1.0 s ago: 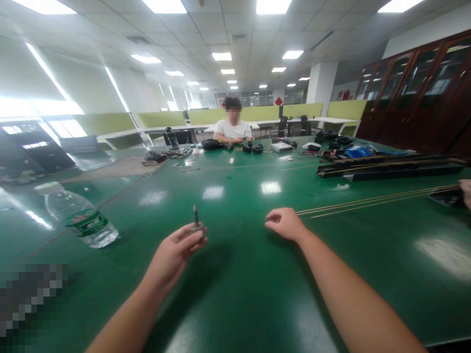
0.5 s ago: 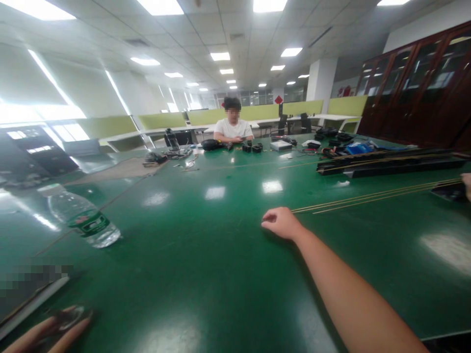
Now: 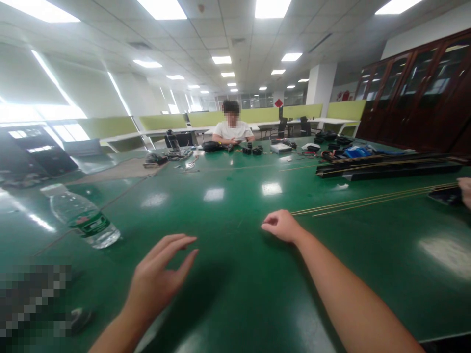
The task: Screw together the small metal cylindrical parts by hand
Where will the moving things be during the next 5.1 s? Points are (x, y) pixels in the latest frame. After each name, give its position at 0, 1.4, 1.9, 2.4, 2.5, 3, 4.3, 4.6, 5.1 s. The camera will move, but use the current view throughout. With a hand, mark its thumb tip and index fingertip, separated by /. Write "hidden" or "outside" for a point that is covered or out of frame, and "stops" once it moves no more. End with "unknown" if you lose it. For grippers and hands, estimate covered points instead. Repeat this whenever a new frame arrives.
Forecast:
small metal cylindrical part with threaded stem: (77, 320) (77, 320) (116, 290) (141, 271) (182, 246) (247, 227) (245, 223) (248, 224) (249, 225)
right hand: (263, 227)/(263, 227) (259, 232)/(260, 232) (259, 233)/(260, 233) (259, 234)/(260, 233) (259, 235)/(259, 234) (261, 236)/(263, 234) (260, 231)/(256, 220) stops

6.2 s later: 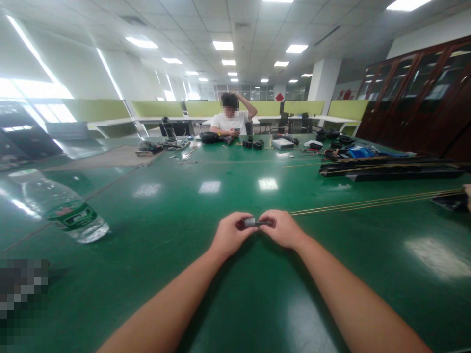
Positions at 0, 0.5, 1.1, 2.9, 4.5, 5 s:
small metal cylindrical part with threaded stem: (251, 223) (250, 222) (249, 221) (52, 326) (52, 326) (101, 281)
left hand: (256, 229)/(253, 219) (255, 229)/(253, 218) (255, 227)/(251, 217) (189, 248)/(188, 229) unknown

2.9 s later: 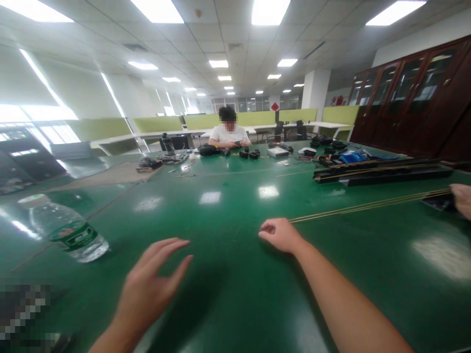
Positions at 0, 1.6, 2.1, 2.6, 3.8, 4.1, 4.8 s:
small metal cylindrical part with threaded stem: (57, 343) (57, 343) (102, 299) (131, 272) (249, 227) (248, 226) (251, 231)

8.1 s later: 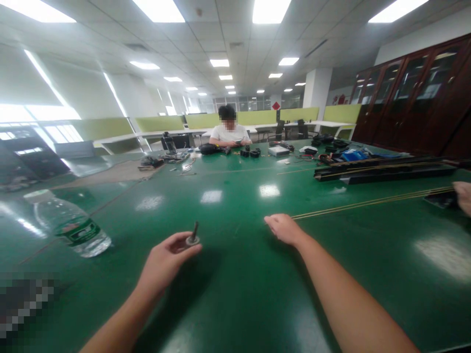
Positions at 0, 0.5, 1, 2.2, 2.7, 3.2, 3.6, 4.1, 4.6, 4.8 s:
small metal cylindrical part with threaded stem: (192, 239) (149, 272) (63, 338) (63, 338) (112, 288) (143, 257) (244, 231) stops
right hand: (265, 218)/(273, 232) (260, 223)/(268, 234) (261, 227)/(267, 233) (260, 234)/(262, 234) (261, 235)/(262, 235) (261, 236)/(262, 235) (260, 236)/(262, 236) (261, 247)/(258, 244) (262, 237)/(261, 230) (262, 236)/(256, 218)

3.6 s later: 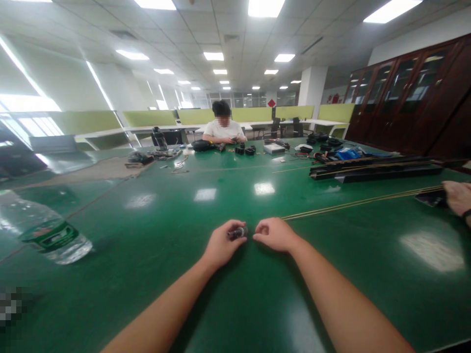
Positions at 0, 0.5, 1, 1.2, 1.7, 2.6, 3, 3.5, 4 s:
right hand: (255, 238)/(257, 237) (257, 248)/(253, 246) (257, 238)/(256, 231) (257, 237)/(252, 218) (254, 238)/(247, 228) (253, 238)/(250, 237) (254, 238)/(252, 237) (257, 237)/(255, 235) (259, 235)/(256, 233)

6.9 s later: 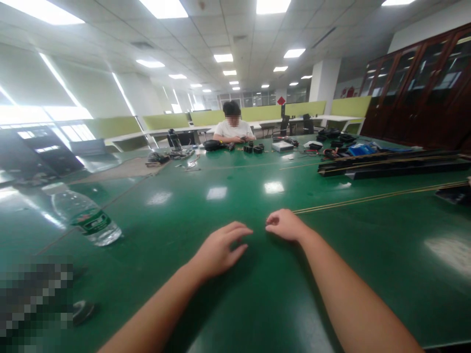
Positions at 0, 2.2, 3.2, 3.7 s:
small metal cylindrical part with threaded stem: (80, 312) hidden (244, 224) (244, 219)
right hand: (268, 229)/(266, 227) (265, 229)/(265, 229) (261, 239)/(260, 240) (259, 240)/(260, 238)

